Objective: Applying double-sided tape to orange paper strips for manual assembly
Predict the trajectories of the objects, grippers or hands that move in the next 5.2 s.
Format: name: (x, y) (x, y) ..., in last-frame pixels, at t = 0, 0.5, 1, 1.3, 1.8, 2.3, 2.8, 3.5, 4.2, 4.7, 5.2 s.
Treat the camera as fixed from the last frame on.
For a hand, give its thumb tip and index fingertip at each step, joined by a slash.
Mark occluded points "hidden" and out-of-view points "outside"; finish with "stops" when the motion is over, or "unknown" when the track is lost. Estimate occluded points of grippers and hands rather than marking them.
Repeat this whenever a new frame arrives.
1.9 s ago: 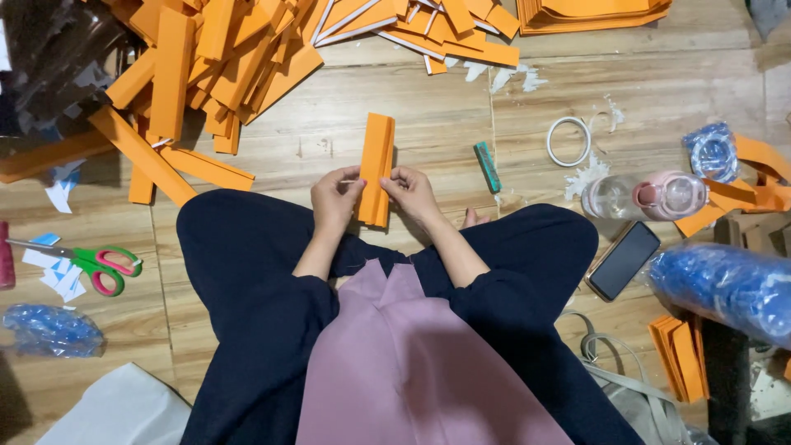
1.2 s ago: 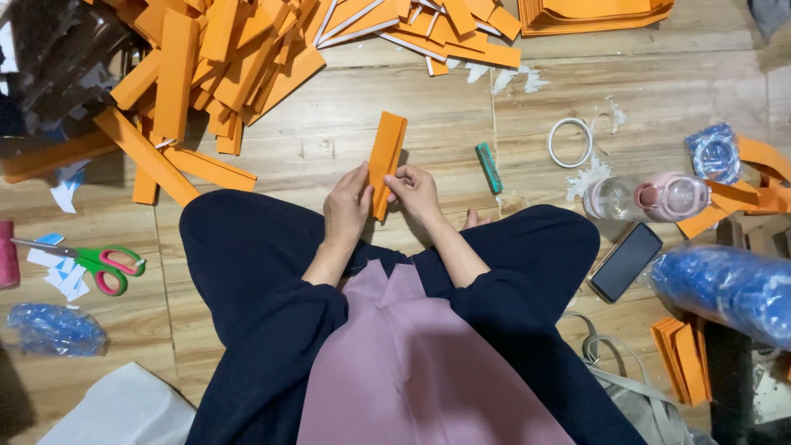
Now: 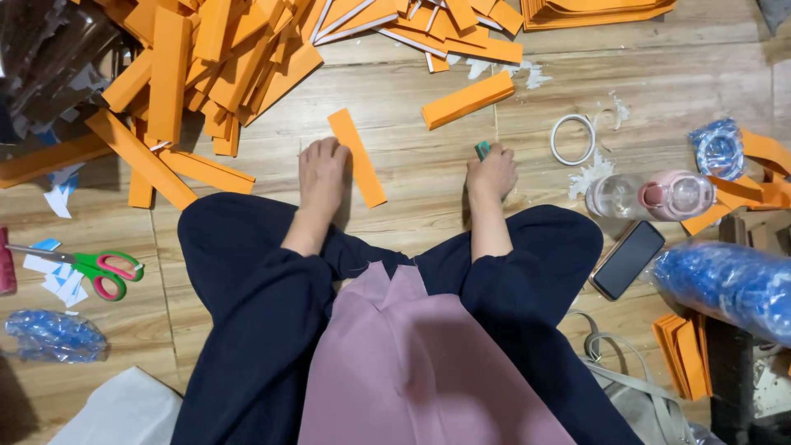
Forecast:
folded orange paper strip: (357, 157) (358, 159) (362, 159) (363, 161) (361, 159) (354, 176) (392, 174) (391, 165) (325, 152) (311, 158) (300, 160)
folded orange paper strip: (467, 100) (467, 100) (467, 100) (467, 100) (467, 100) (467, 100) (467, 100) (467, 100) (467, 100) (447, 116) (381, 165)
green lighter: (484, 153) (386, 187) (369, 169) (350, 105) (376, 195) (485, 179) stops
left hand: (340, 165)/(345, 155) (375, 195)/(367, 141) (376, 204)/(356, 133) (375, 205)/(350, 132) (357, 206)/(354, 131) (355, 190)/(326, 153) (341, 170)/(341, 160) (336, 168)/(336, 161) (281, 149)/(276, 143) (300, 151)/(291, 126) (375, 163)/(367, 159)
right hand: (473, 162)/(491, 151) (393, 198)/(391, 184) (377, 178)/(378, 173) (361, 117)/(361, 111) (387, 202)/(386, 196) (376, 198)/(397, 175) (428, 176)/(422, 169) (452, 151)/(440, 137) (464, 139)/(463, 129) (440, 124)/(447, 125) (398, 168)/(396, 160)

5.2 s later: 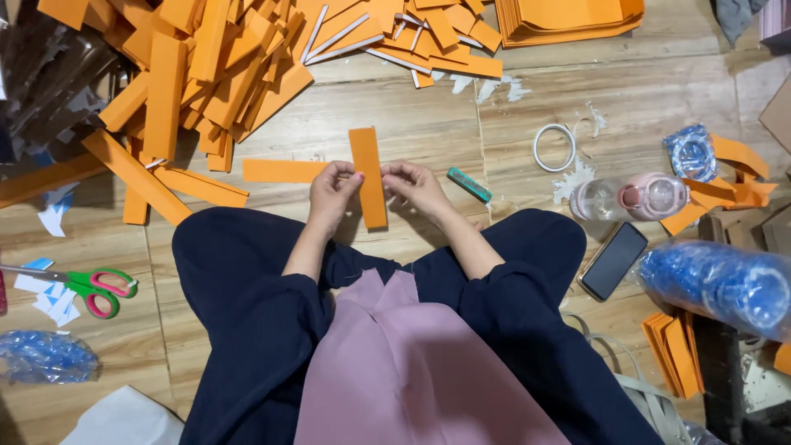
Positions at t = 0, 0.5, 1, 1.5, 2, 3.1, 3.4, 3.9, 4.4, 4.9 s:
folded orange paper strip: (368, 177) (370, 179) (380, 163) (373, 162) (373, 161) (375, 160) (373, 161) (368, 168) (386, 151) (397, 155)
green lighter: (468, 184) (468, 184) (468, 184) (451, 174) (403, 148) (399, 198) (507, 196) (499, 206) (492, 216) (492, 216)
left hand: (362, 175)/(355, 171) (379, 173)/(372, 167) (387, 177)/(392, 140) (386, 191)/(376, 141) (382, 208)/(369, 138) (383, 205)/(371, 136) (376, 191)/(371, 147) (356, 179)/(364, 170) (360, 170)/(331, 128) (379, 186)/(378, 164)
right hand: (384, 179)/(382, 172) (379, 191)/(379, 189) (390, 193)/(391, 191) (457, 182)/(460, 174) (385, 161)/(381, 154) (396, 205)/(396, 201) (473, 195)/(471, 196) (437, 178)/(444, 154) (395, 185)/(394, 181) (382, 191)/(376, 195)

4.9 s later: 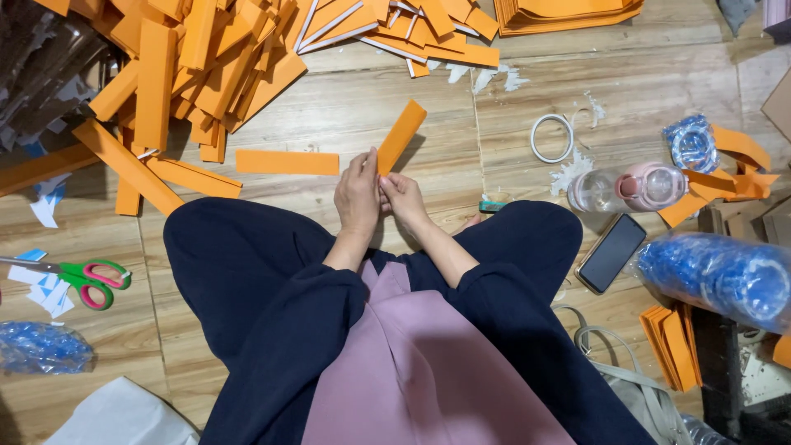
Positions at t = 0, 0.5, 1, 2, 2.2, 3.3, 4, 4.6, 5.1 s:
folded orange paper strip: (395, 143) (397, 146) (389, 154) (390, 151) (375, 146) (387, 151) stops
white double-sided tape roll: (551, 138) (551, 138) (551, 138) (551, 138) (551, 138) (449, 170) (402, 208) (382, 193) (380, 189)
left hand: (378, 174)/(376, 151) (378, 175)/(378, 156) (309, 143)/(290, 117) (308, 130)/(295, 113) (340, 145)/(330, 125) (362, 168)/(366, 164) (356, 165)/(368, 164) (353, 165)/(362, 167) (349, 168)/(360, 167)
right hand: (381, 180)/(375, 183) (382, 176)/(379, 182) (383, 174)/(379, 180) (384, 166)/(378, 173) (387, 157)/(383, 168) (455, 146)/(447, 144) (382, 202)/(388, 201) (365, 179)/(368, 175) (364, 177)/(367, 173)

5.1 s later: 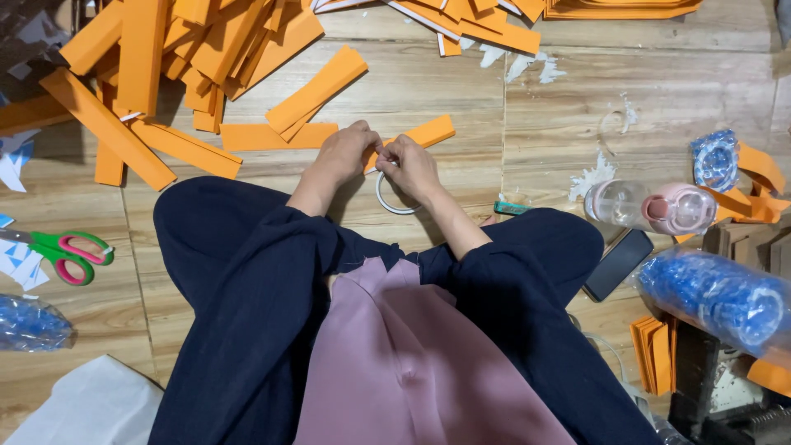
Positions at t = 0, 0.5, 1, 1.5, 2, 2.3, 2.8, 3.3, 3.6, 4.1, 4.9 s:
white double-sided tape roll: (399, 189) (400, 189) (400, 190) (427, 175) (475, 147) (485, 145) (483, 148) (481, 148) (481, 148) (479, 152) (469, 169)
left hand: (363, 156)/(375, 157) (356, 171)/(375, 162) (367, 172)/(377, 157) (367, 167)/(378, 150) (364, 163)/(380, 144) (360, 162)/(377, 144) (358, 167)/(373, 147) (359, 169)/(374, 148) (359, 168)/(373, 146) (359, 161)/(375, 142) (417, 190)/(375, 143)
right hand: (379, 168)/(383, 164) (379, 168)/(384, 164) (379, 168)/(384, 165) (392, 160)/(399, 152) (442, 137)/(446, 135) (456, 131)/(460, 128) (456, 129)/(459, 124) (455, 128)/(458, 124) (455, 128)/(458, 125) (457, 127)/(459, 124) (451, 136)/(452, 138)

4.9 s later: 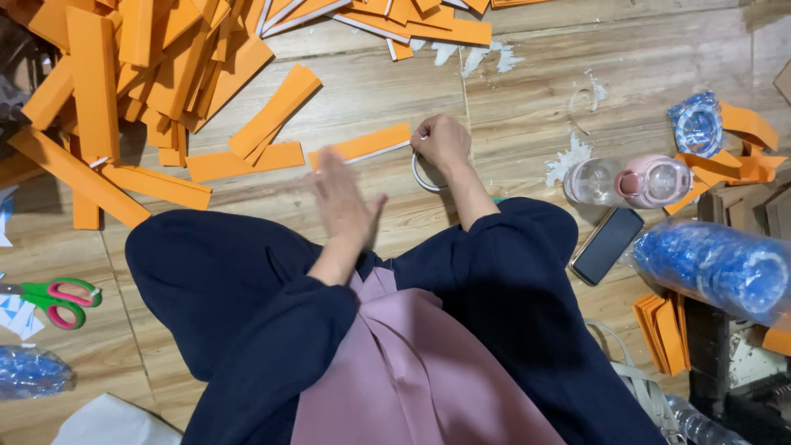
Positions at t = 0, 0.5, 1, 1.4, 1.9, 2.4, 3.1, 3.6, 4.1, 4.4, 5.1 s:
folded orange paper strip: (361, 147) (359, 149) (355, 149) (379, 51) hidden hidden hidden hidden hidden hidden hidden
folded orange paper strip: (276, 112) (276, 112) (276, 112) (278, 112) (380, 148) stops
white double-sided tape roll: (433, 168) (459, 139) (434, 166) (434, 139) (441, 161) (399, 190) (377, 197) (376, 197) (382, 193) (406, 177) (463, 141)
left hand: (388, 195)/(339, 155) (422, 194)/(407, 144) (352, 164)/(345, 121) (274, 139)/(259, 131) (364, 161)/(363, 163) (340, 173)/(340, 165) (340, 174)/(341, 172) (343, 183)/(341, 173) (340, 167)/(345, 161) (340, 176)/(342, 155) (340, 178)/(338, 158)
right hand: (416, 137)/(418, 140) (412, 145)/(415, 137) (401, 166)/(395, 130) (424, 91)/(426, 82) (424, 135)/(429, 142) (372, 174)/(379, 169) (351, 173)/(354, 173) (351, 173)/(355, 175) (353, 176)/(354, 172) (394, 152)/(397, 145) (433, 132)/(436, 127)

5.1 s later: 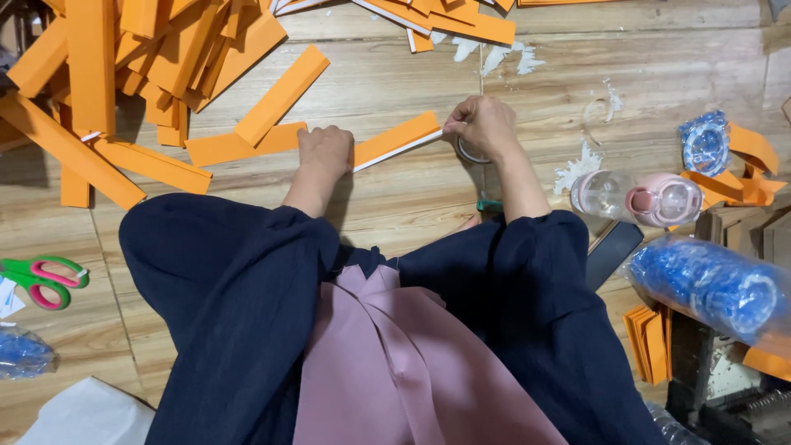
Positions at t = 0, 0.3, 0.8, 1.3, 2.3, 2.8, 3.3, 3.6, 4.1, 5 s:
folded orange paper strip: (389, 142) (389, 142) (389, 142) (388, 142) (384, 142) (372, 146) (367, 152) (364, 154) outside outside
folded orange paper strip: (282, 95) (282, 95) (282, 95) (282, 95) (282, 95) (282, 95) (282, 95) (282, 95) (282, 95) (326, 92)
white double-sided tape roll: (476, 142) (474, 146) (470, 149) (469, 150) (456, 165) (446, 177) (469, 148) (467, 181) (447, 190) (441, 167)
left hand: (345, 169)/(344, 147) (345, 170)/(344, 147) (342, 167)/(345, 147) (343, 167)/(345, 146) (407, 174)/(413, 132) (386, 201)/(345, 161) (431, 201)/(417, 152) (387, 188)/(391, 152) (376, 6)/outside (307, 122)/(297, 122)
right hand: (446, 130)/(450, 125) (446, 128)/(449, 125) (443, 128)/(445, 122) (442, 129)/(443, 124) (438, 129)/(444, 128) (425, 144)/(432, 145) (418, 142)/(421, 141) (464, 118)/(483, 108) (428, 132)/(455, 109) (421, 151)/(427, 140)

